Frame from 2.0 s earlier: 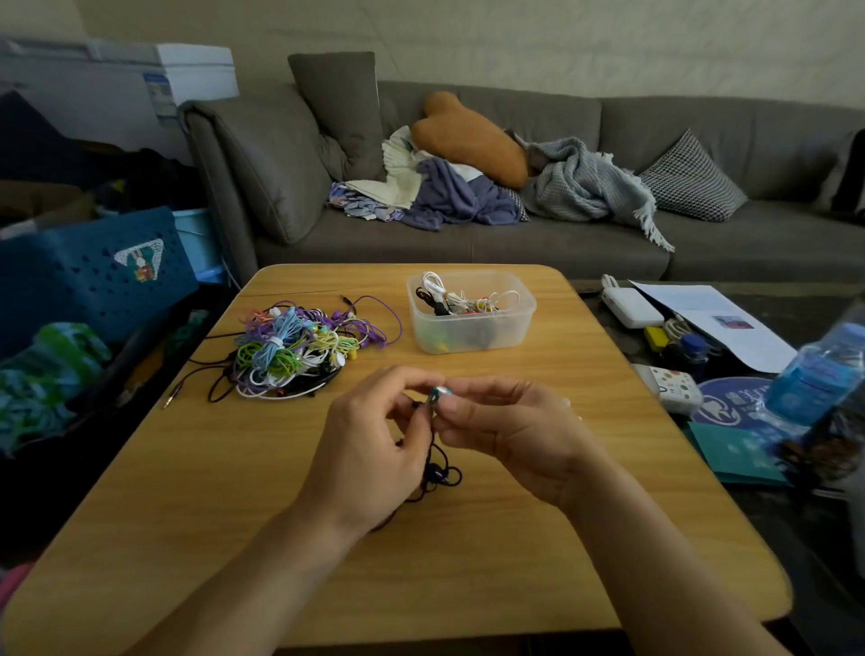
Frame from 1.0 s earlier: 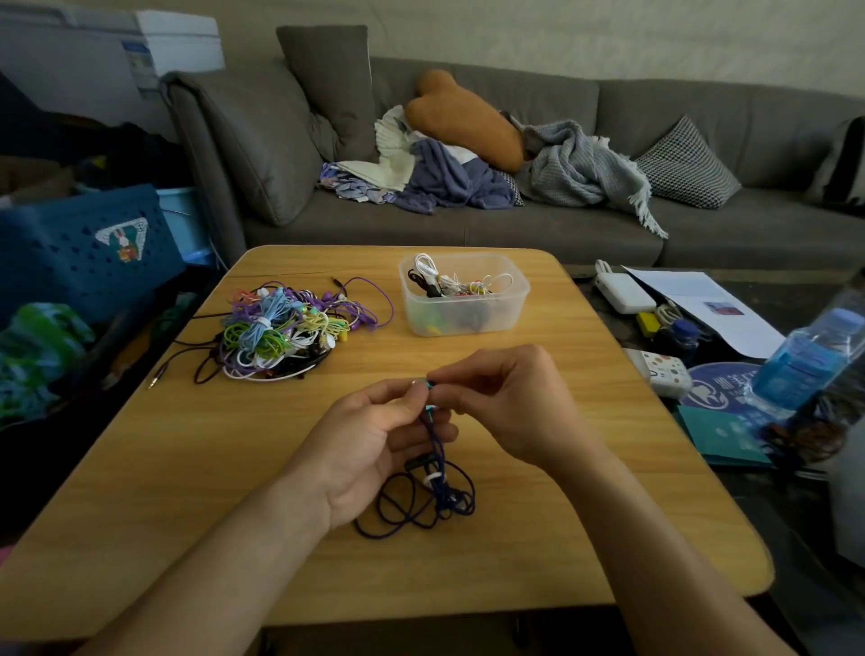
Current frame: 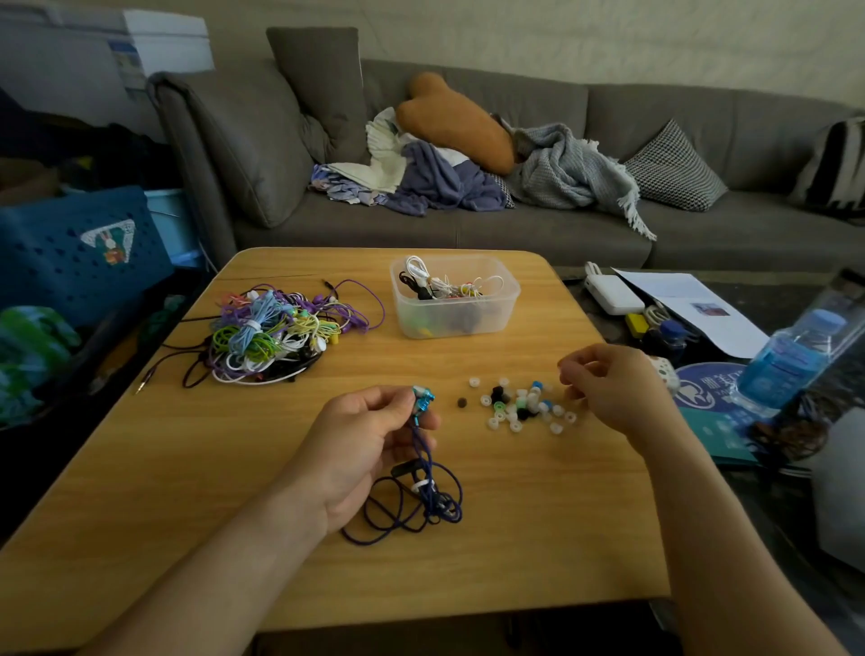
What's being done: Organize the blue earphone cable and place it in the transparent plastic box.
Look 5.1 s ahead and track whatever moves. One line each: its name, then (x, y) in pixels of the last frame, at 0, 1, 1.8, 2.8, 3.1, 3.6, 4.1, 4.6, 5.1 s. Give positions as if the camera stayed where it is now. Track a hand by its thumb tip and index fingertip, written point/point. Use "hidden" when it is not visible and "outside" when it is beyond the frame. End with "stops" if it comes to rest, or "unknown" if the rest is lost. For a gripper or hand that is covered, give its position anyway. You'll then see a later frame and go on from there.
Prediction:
blue wired earphones: (419, 484) (405, 479) (383, 487) (390, 503) (384, 497) (371, 497) (374, 502) (365, 500) (372, 514)
translucent white ear tip: hidden (410, 378) (406, 369) (412, 385) (403, 378) (416, 379) (410, 388) (409, 382) (410, 399)
left hand: (413, 397)/(430, 397) (402, 369)/(419, 381) (390, 361)/(405, 362) (396, 390)/(407, 395) (384, 421)/(384, 394) (397, 373)/(409, 382) (398, 376)/(413, 385) (393, 367)/(404, 368) (394, 440)/(399, 410)
right hand: (564, 360)/(560, 364) (416, 381)/(417, 366) (413, 358)/(400, 367) (414, 366)/(408, 374) (410, 372)/(406, 372) (426, 383)/(419, 374) (419, 393)/(413, 380) (425, 386)/(411, 372) (419, 398)/(411, 393)

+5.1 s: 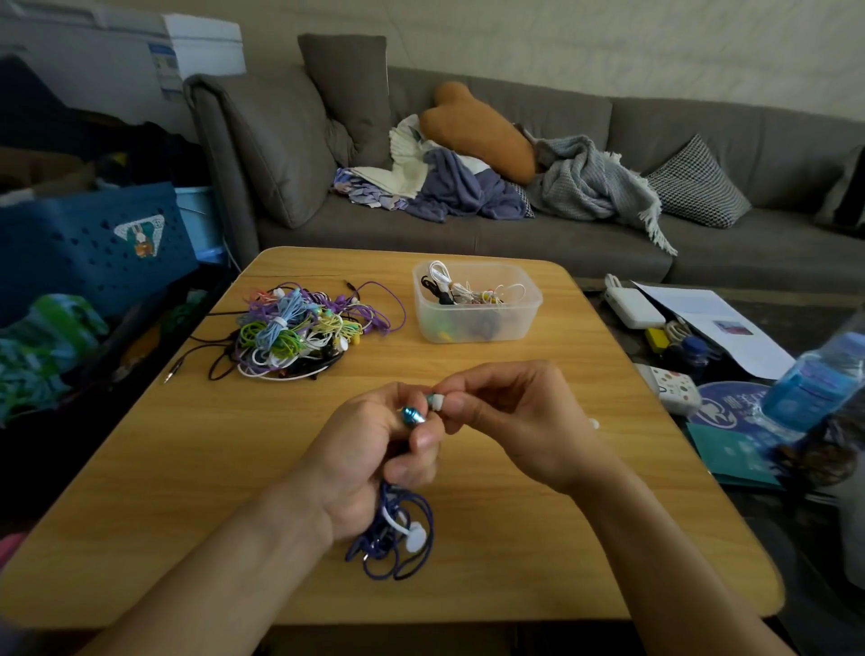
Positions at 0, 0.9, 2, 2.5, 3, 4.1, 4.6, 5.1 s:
blue wired earphones: (395, 514) (384, 496) (394, 508) stops
translucent white ear tip: (435, 402) (432, 385) (421, 384) (427, 389) (432, 388) (439, 394) (445, 392) hidden
left hand: (417, 442)/(424, 412) (417, 376)/(422, 377) (406, 398)/(415, 383) (412, 430)/(417, 402) (416, 393)/(426, 387) (420, 410)/(427, 389) (428, 378)/(432, 382) (420, 392)/(436, 390)
right hand: (445, 401)/(437, 396) (441, 394)/(424, 400) (427, 393)/(412, 401) (433, 394)/(436, 390) (441, 394)/(438, 384) (445, 396)/(430, 391) (454, 398)/(441, 388) (529, 366)/(517, 365)

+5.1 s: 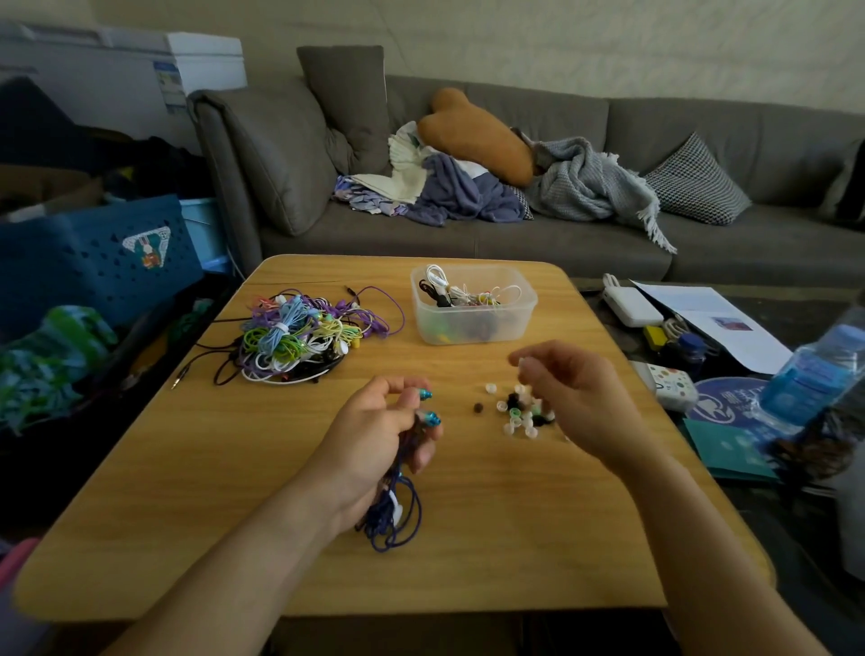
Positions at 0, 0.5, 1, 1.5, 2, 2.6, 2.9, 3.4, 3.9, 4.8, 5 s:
blue wired earphones: (392, 500) (427, 508) (426, 507) (425, 507) (437, 491) (431, 487) (428, 485) (429, 489) (428, 487) (421, 490) (393, 519)
blue silicone ear tip: (555, 393) (555, 393) (526, 392) (498, 390) (470, 388) (454, 379) (450, 377) (459, 391) (456, 394) (446, 401) (445, 385)
left hand: (416, 392)/(432, 390) (455, 418)/(459, 390) (453, 420)/(463, 386) (442, 394)/(456, 391) (442, 383)/(467, 383) (429, 374)/(440, 372) (425, 371)/(433, 370) (433, 383)/(448, 382) (433, 385)/(448, 384) (424, 380)/(441, 385) (422, 370)/(437, 373)
right hand: (522, 365)/(510, 364) (561, 398)/(554, 393) (569, 371)/(554, 372) (555, 360)/(550, 354) (481, 372)/(464, 386) (461, 361)/(443, 374) (466, 374)/(447, 379) (469, 395)/(456, 391) (467, 398)/(455, 394) (454, 409)/(444, 401) (453, 397)/(435, 387)

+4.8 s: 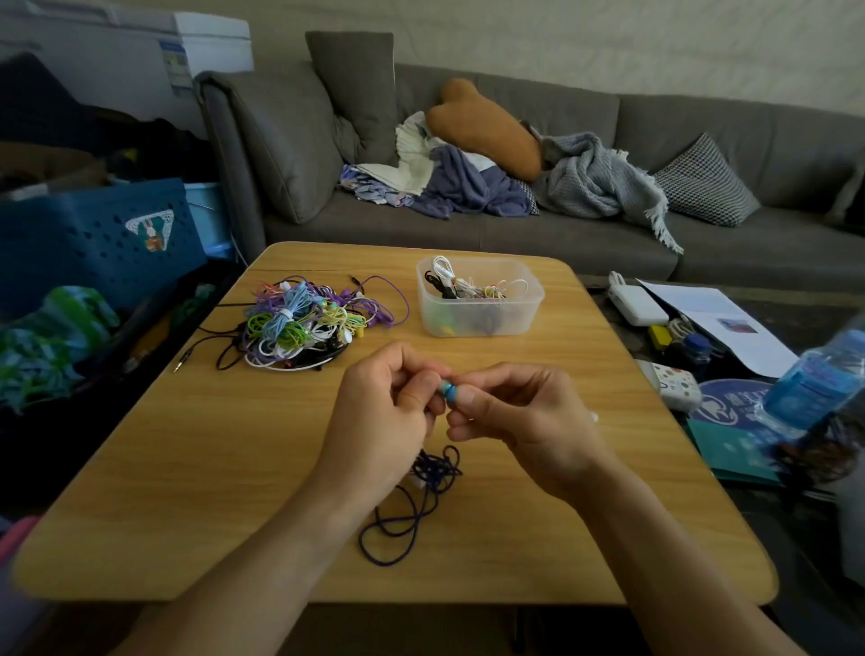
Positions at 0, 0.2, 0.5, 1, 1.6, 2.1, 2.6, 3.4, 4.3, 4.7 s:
blue wired earphones: (424, 480) (395, 508) (410, 472) (424, 469) (418, 478) (429, 469) (430, 466) (440, 464) (439, 473) (443, 483)
blue silicone ear tip: (451, 392) (451, 376) (441, 387) (441, 378) (430, 382) (431, 377) (414, 381) (440, 364) (431, 396) (425, 402)
blue silicone ear tip: (572, 410) (572, 410) (572, 410) (572, 410) (572, 410) (572, 410) (571, 409) (480, 389) (467, 405) (458, 412)
left hand: (429, 370)/(448, 376) (428, 360)/(443, 364) (427, 382)/(443, 384) (427, 371)/(433, 373) (414, 380)/(429, 387) (425, 377)/(444, 378) (423, 414)/(425, 372) (463, 397)/(452, 354) (451, 407)/(451, 404) (447, 410)/(448, 415)
right hand: (460, 400)/(450, 392) (459, 388)/(441, 378) (447, 390)/(448, 384) (451, 382)/(435, 370) (440, 387)/(427, 369) (587, 383)/(584, 341) (581, 399)/(567, 394) (489, 395)/(482, 383) (471, 415)/(457, 419) (464, 426)/(458, 420)

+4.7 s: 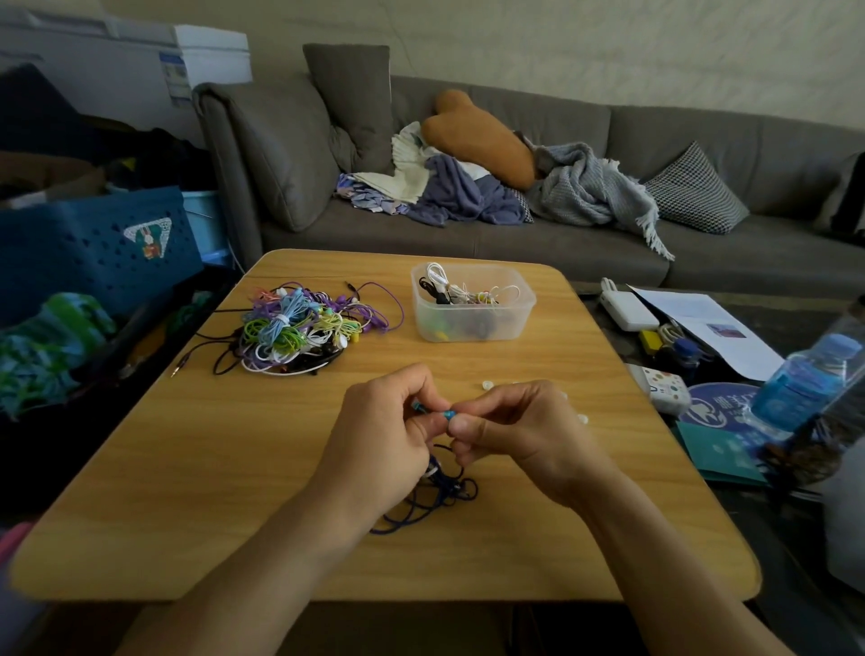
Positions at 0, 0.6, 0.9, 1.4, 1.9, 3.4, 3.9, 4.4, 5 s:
blue wired earphones: (435, 483) (413, 459) (414, 465) (414, 467) (418, 467) (415, 453) (426, 463) (425, 469) (423, 462)
blue silicone ear tip: (418, 404) (398, 379) (400, 384) (394, 385) (389, 387) (385, 369) (400, 376) hidden hidden
blue silicone ear tip: (450, 414) (434, 383) (444, 386) (434, 385) (423, 385) (418, 364) (439, 379) (453, 392) (449, 380)
left hand: (440, 412)/(440, 417) (425, 386)/(422, 384) (434, 392)/(429, 389) (428, 388)/(423, 387) (415, 392)/(413, 394) (415, 368)/(420, 364) (427, 383)/(433, 383) (429, 391)/(447, 388) (430, 381)/(444, 375)
right hand: (456, 427)/(451, 422) (448, 383)/(418, 380) (455, 394)/(444, 386) (448, 391)/(436, 390) (435, 389)/(424, 396) (445, 361)/(415, 376) (446, 381)/(434, 385) (454, 399)/(443, 400) (455, 389)/(442, 384)

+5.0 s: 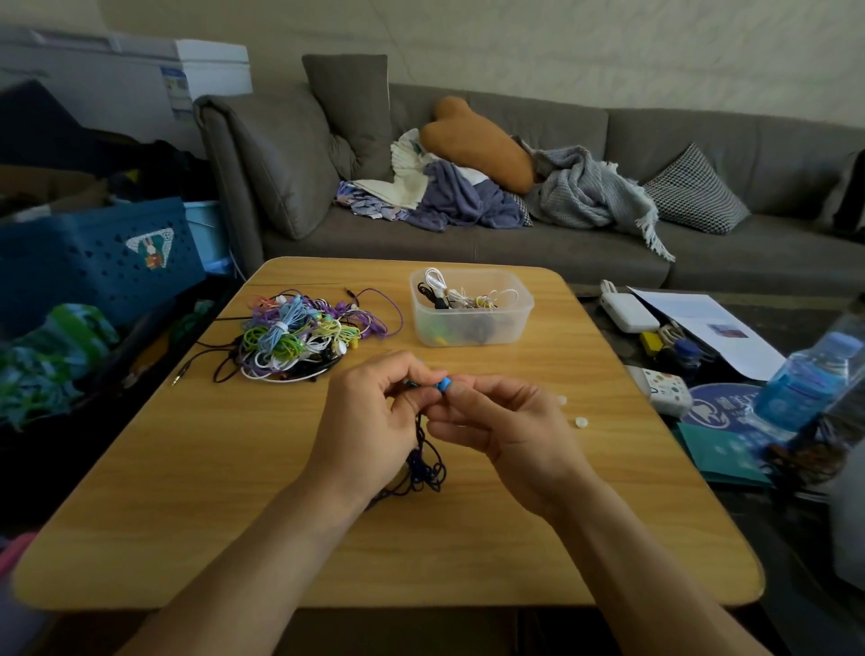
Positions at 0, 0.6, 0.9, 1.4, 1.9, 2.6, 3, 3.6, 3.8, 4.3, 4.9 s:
blue silicone ear tip: hidden hidden hidden hidden hidden hidden (422, 374) (413, 376) (408, 378) (406, 388) (381, 388)
blue silicone ear tip: (443, 384) (437, 385) (440, 388) (443, 383) (444, 385) (448, 391) (453, 387) (448, 382) (443, 381) (438, 386) (409, 377)
left hand: (427, 386)/(441, 380) (428, 393)/(449, 357) (433, 391)/(450, 368) (429, 387)/(453, 370) (432, 386)/(453, 368) (437, 391)/(453, 364) (447, 392)/(452, 358) (442, 383)/(435, 383) (435, 382)/(431, 381) (423, 386)/(421, 393) (397, 391)/(395, 388)
right hand: (452, 393)/(439, 389) (444, 389)/(437, 390) (450, 391)/(444, 391) (452, 388)/(444, 387) (455, 385)/(446, 390) (458, 396)/(447, 389) (466, 395)/(452, 386) (460, 392)/(449, 381) (453, 394)/(442, 382) (439, 401)/(430, 374) (406, 396)/(405, 378)

